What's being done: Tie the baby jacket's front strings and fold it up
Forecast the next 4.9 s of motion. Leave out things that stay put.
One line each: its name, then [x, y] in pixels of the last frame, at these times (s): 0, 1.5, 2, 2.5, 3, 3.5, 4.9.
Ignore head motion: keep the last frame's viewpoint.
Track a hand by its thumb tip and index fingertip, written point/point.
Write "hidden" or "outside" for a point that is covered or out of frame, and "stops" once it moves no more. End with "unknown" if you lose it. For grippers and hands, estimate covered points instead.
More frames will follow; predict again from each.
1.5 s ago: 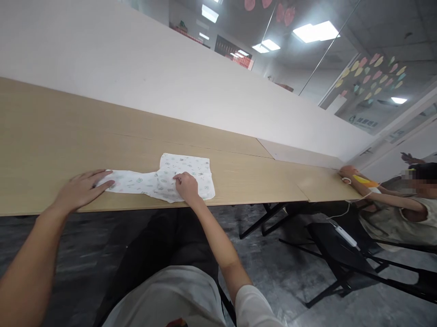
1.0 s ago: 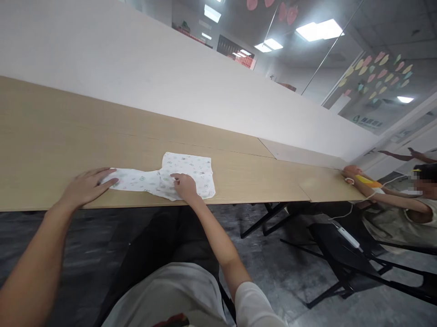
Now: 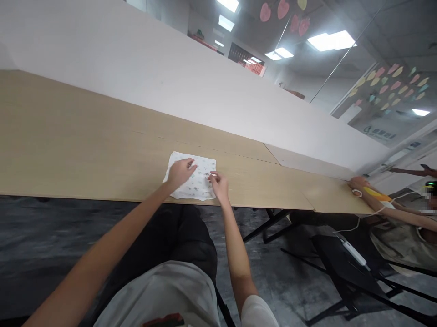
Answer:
white patterned baby jacket: [192, 177] [190, 178] [191, 178] [190, 168] [190, 169] [189, 170] [187, 171]
left hand: [195, 166]/[194, 164] [160, 188]/[168, 183] [164, 189]/[167, 187] [168, 156]/[170, 157] [172, 158]/[172, 158] stops
right hand: [211, 176]/[209, 173] [217, 188]/[208, 187] [217, 194]/[210, 192] [219, 166]/[218, 171] [214, 167]/[214, 165] stops

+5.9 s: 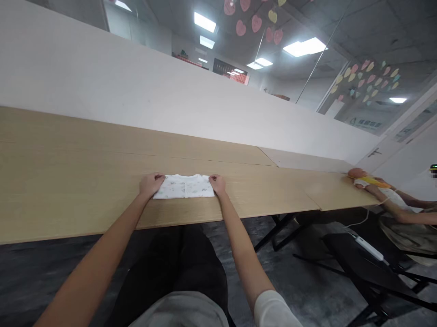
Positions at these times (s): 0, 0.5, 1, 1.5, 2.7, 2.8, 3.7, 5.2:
white patterned baby jacket: [185, 186] [185, 186] [185, 186] [185, 187] [185, 184] [187, 176] [186, 192] [186, 194]
left hand: [163, 176]/[164, 177] [164, 177]/[164, 177] [164, 176]/[164, 177] [164, 176]/[164, 177] [167, 171]/[166, 173] [167, 158]/[165, 163] [157, 177]/[151, 175] [186, 177]/[186, 178]
right hand: [210, 178]/[209, 178] [210, 178]/[209, 178] [211, 178]/[209, 178] [211, 178]/[209, 178] [209, 174]/[209, 174] [214, 164]/[213, 166] [209, 174]/[216, 175] [189, 178]/[188, 179]

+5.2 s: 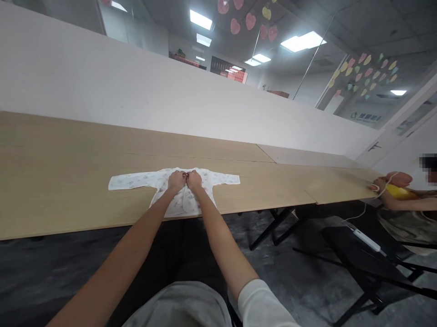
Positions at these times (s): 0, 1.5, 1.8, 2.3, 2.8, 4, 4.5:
left hand: [184, 176]/[184, 177] [183, 177]/[187, 172] [183, 178]/[187, 173] [186, 177]/[188, 173] [186, 184]/[185, 185] [186, 184]/[188, 183] [185, 192]/[185, 195]
right hand: [187, 176]/[186, 177] [191, 176]/[188, 174] [191, 176]/[187, 174] [189, 174]/[188, 173] [194, 174]/[191, 172] [190, 183]/[188, 178] [188, 194]/[188, 197]

